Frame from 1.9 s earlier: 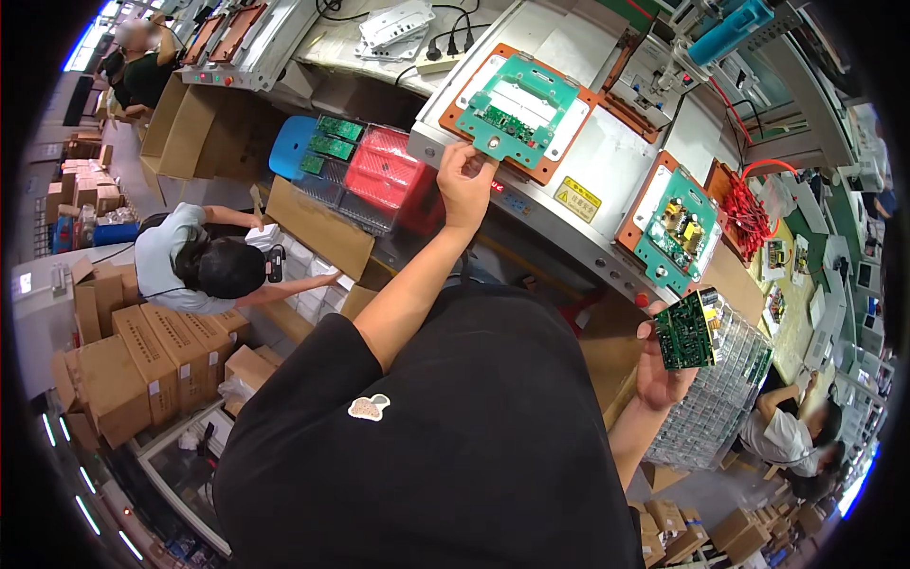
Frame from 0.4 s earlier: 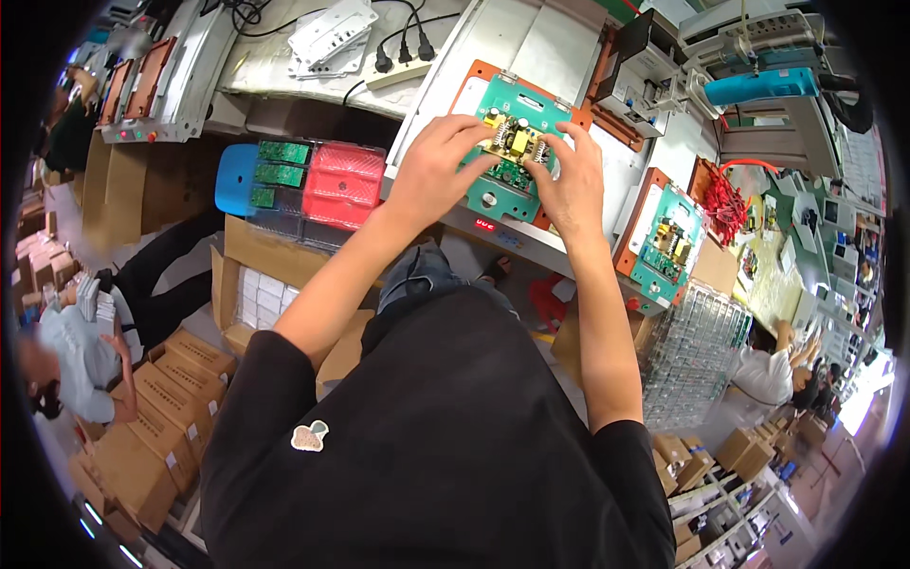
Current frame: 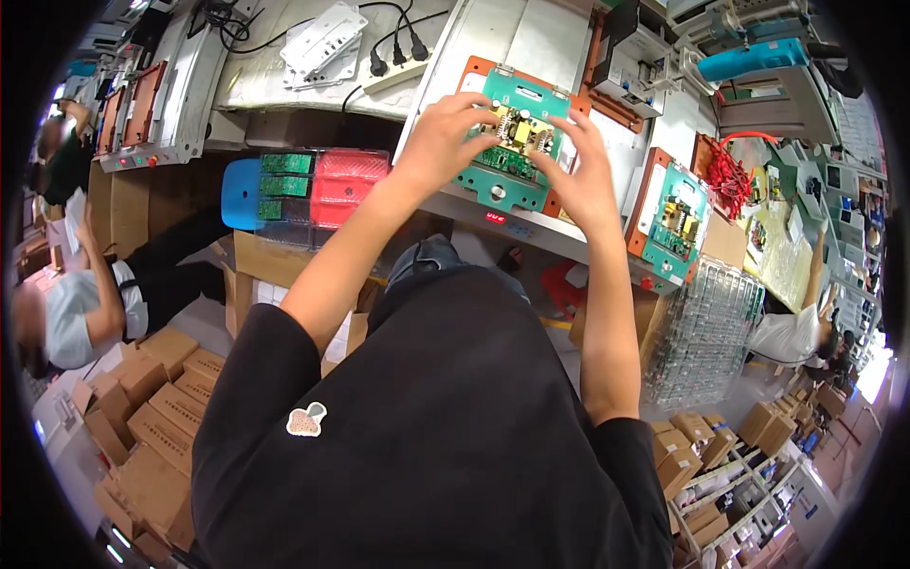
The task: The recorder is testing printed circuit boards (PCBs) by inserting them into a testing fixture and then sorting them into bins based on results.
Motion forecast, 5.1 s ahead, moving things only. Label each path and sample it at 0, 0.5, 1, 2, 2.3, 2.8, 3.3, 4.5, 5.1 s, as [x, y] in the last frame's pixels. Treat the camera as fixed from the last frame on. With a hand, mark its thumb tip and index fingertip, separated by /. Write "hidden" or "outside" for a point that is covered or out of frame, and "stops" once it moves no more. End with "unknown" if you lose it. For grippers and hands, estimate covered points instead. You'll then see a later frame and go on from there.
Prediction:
power circuit board with yellow transformer: [520, 134] [521, 60] stops
white housing with assembled circuit boards: [677, 222] [677, 222] [677, 222] [677, 222] [674, 228] [722, 273] [592, 216] [646, 222] [679, 260]
green hinged fixture lid: [675, 225] [675, 225] [642, 212] [630, 111] stops
red wire with connectors: hidden hidden hidden hidden hidden hidden [659, 141] [666, 180] [637, 210]
left hand: [481, 143]/[478, 123] [372, 200]/[351, 154] [323, 179]/[300, 150] [480, 220]/[488, 210] [481, 225]/[479, 202] [571, 213]/[564, 179] [492, 218]/[484, 185] [529, 220]/[515, 173] [567, 249]/[574, 210]
right hand: [546, 162]/[559, 133] [655, 283]/[659, 277] [604, 244]/[615, 256] [613, 137]/[612, 127] [601, 142]/[595, 138] [682, 196]/[684, 185] [666, 146]/[666, 139] [672, 192]/[664, 172] [640, 224]/[644, 208]

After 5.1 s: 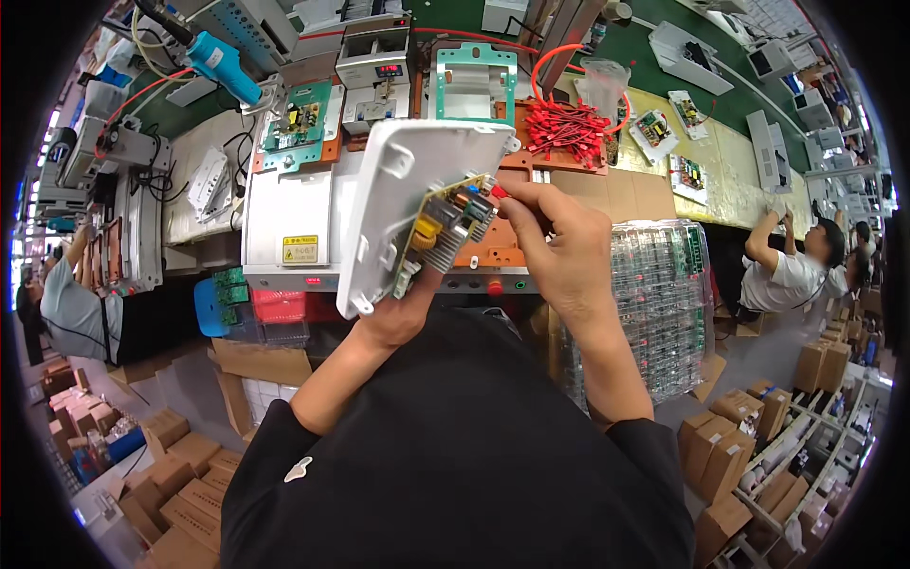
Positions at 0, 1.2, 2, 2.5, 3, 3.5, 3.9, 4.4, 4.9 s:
white housing with assembled circuit boards: [424, 216] [642, 181] hidden hidden hidden hidden hidden hidden hidden
white plastic housing: [209, 181] [209, 181] [209, 181] [150, 186] [433, 255] [433, 236] [448, 229] stops
small green circuit board: hidden hidden hidden hidden hidden [664, 265] [687, 258] [468, 221] [456, 245]
left hand: [440, 264]/[422, 222] [448, 249]/[457, 235] [214, 216]/[201, 204] [195, 210]/[191, 192] [415, 288]/[441, 261] [415, 253]/[429, 227] [443, 248]/[453, 230] [447, 217]/[453, 210] [442, 246]/[446, 234]
right hand: [511, 206]/[508, 187] [663, 206]/[656, 196] [612, 186]/[592, 182] [529, 314]/[516, 279] [683, 387]/[691, 359] [671, 286]/[674, 281] [682, 274]/[689, 270] [496, 222]/[494, 210] [497, 245]/[494, 233]

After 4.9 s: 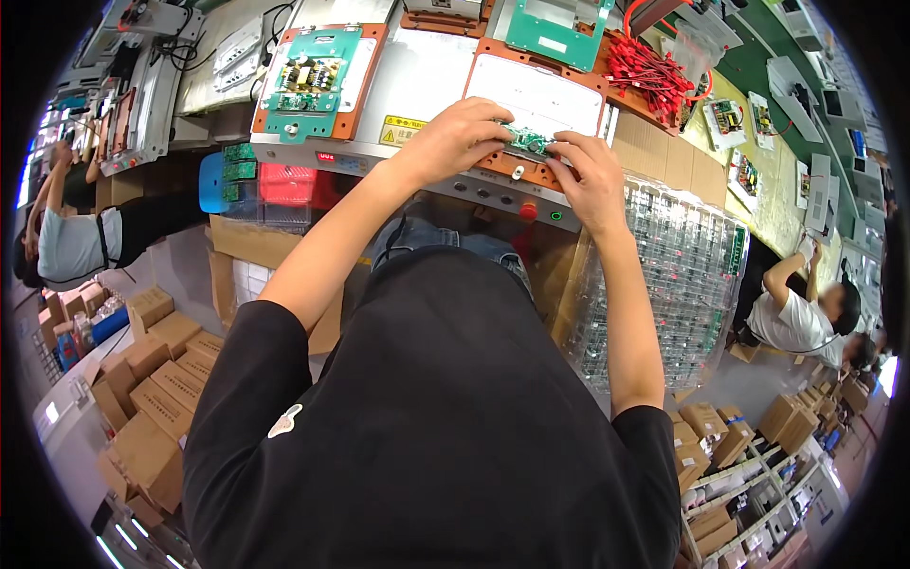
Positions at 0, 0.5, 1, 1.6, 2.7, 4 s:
green hinged fixture lid: [557, 24] [576, 22] [434, 9] stops
power circuit board with yellow transformer: [217, 159] [217, 159] [217, 159] [217, 159] [219, 164] [483, 99]
left hand: [500, 146]/[508, 135] [525, 188]/[521, 179] [508, 197]/[503, 189] [456, 160]/[455, 153] [229, 153]/[243, 144] [465, 119]/[472, 98]
right hand: [555, 163]/[556, 151] outside [560, 197]/[550, 176] [547, 197]/[524, 197] [236, 175]/[213, 163] [508, 125]/[515, 111]

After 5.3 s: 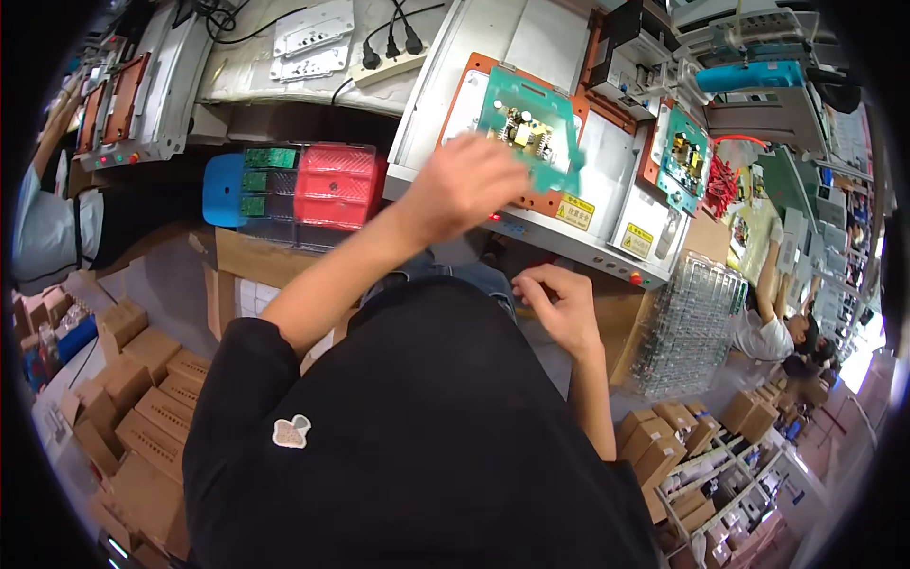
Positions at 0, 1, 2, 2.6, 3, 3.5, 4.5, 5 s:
power circuit board with yellow transformer: [525, 135] [444, 219] [527, 237] [504, 253] [536, 217] [590, 206] [645, 245] [628, 242]
white plastic housing: [519, 132] [446, 205] [526, 225] [500, 238] [535, 203] [587, 191] [625, 226] [611, 221]
green hinged fixture lid: [532, 134] [545, 50] stops
red wire with connectors: hidden hidden hidden [651, 107] [706, 117] [700, 195] [659, 206] [648, 208]
left hand: [514, 186]/[527, 174] [407, 255]/[415, 204] [497, 258]/[472, 211] [478, 276]/[447, 225] [498, 232]/[480, 182] [547, 214]/[530, 159] [599, 267]/[595, 218] [588, 266]/[583, 223]
right hand: [528, 270]/[524, 275] [506, 185]/[509, 174] [663, 123]/[664, 119] [647, 113]/[647, 114] [704, 124]/[699, 115] [717, 184]/[702, 171] [664, 220]/[662, 216] [652, 222]/[655, 220]

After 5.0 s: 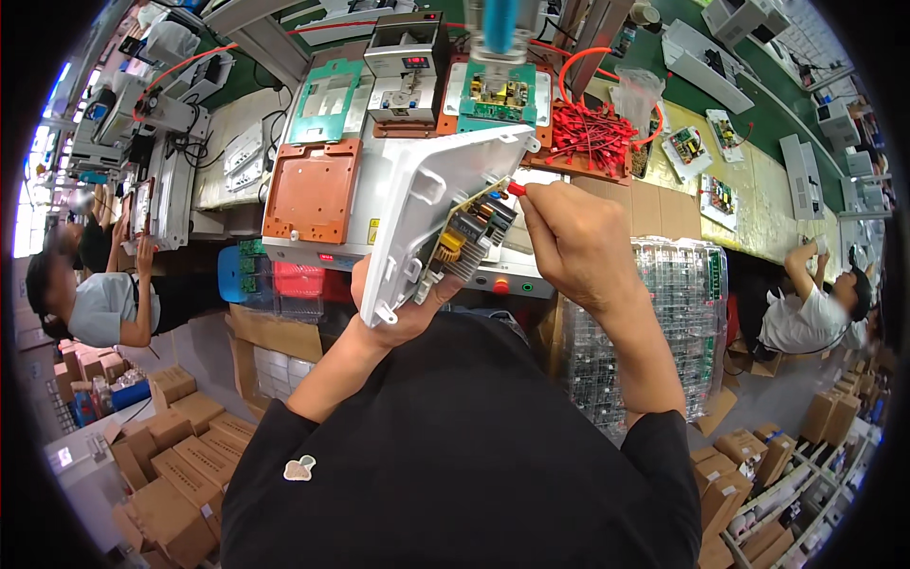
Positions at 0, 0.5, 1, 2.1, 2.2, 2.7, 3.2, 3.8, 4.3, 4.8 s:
power circuit board with yellow transformer: [469, 232] [486, 195] [750, 198] hidden hidden hidden hidden hidden hidden hidden
white plastic housing: [438, 216] [491, 188] [749, 201] hidden hidden hidden hidden hidden hidden hidden
white plastic housing: [243, 154] hidden hidden [221, 143] [212, 133] [317, 209] [275, 196] [305, 186] [258, 199] [258, 199]
small green circuit board: hidden hidden [673, 311] hidden hidden hidden hidden [579, 249] [342, 209] [343, 209]
red wire with connectors: [519, 191] [564, 240] [768, 213] hidden hidden hidden hidden hidden hidden hidden
left hand: [468, 275]/[443, 232] [473, 205]/[469, 178] [469, 284]/[484, 261] [230, 161]/[229, 150] [223, 167]/[217, 146] [317, 251]/[328, 227] [267, 213]/[276, 193] [318, 200]/[335, 177] [359, 191]/[366, 191] [360, 208]/[363, 193]
right hand: [530, 206]/[536, 202] [609, 228]/[597, 201] [755, 223]/[741, 218] [436, 325]/[445, 316] [420, 327]/[430, 313] [477, 371]/[480, 343] [705, 366]/[712, 360] [613, 253]/[608, 236] [382, 211]/[380, 196] [402, 207]/[397, 193]

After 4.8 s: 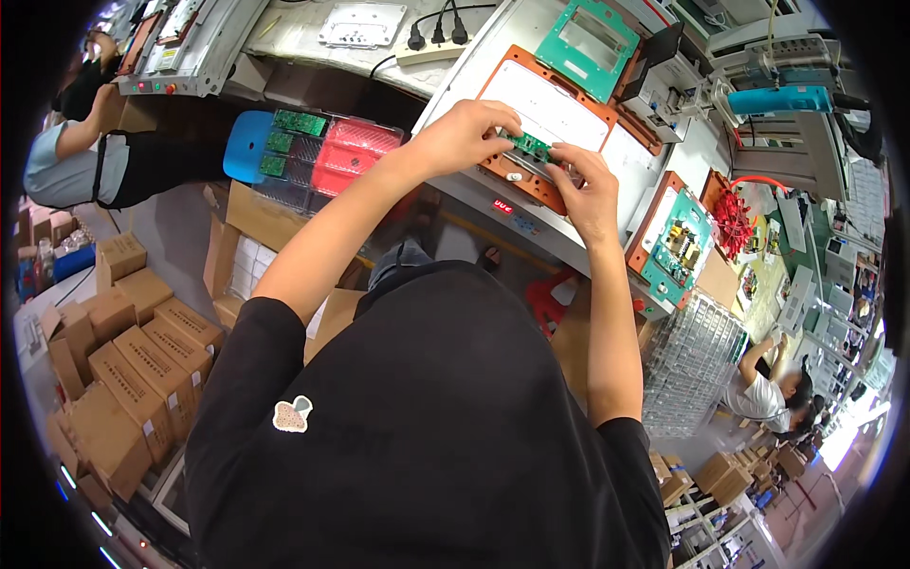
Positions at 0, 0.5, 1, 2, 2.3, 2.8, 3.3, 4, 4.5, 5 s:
green hinged fixture lid: [589, 44] [589, 44] [593, 44] [532, 102] stops
small green circuit board: [529, 148] [520, 144] [516, 127] stops
power circuit board with yellow transformer: [272, 166] [272, 166] [272, 166] [272, 166] [272, 166] [287, 177] [316, 108] [519, 118] stops
left hand: [506, 142]/[515, 129] [491, 146]/[500, 132] [516, 171]/[506, 165] [526, 149]/[529, 140] [369, 151]/[362, 140] [303, 194]/[293, 184] [394, 141]/[422, 136] [480, 164]/[491, 141] [437, 164]/[445, 127] [359, 196]/[369, 155]
right hand: [551, 166]/[553, 150] [539, 169]/[542, 152] [608, 14]/[622, 1] [567, 191]/[547, 165] [559, 245]/[541, 244] [558, 292]/[533, 293] [448, 200]/[412, 165] [516, 181]/[527, 152] [556, 187]/[570, 166] [625, 308]/[636, 300]

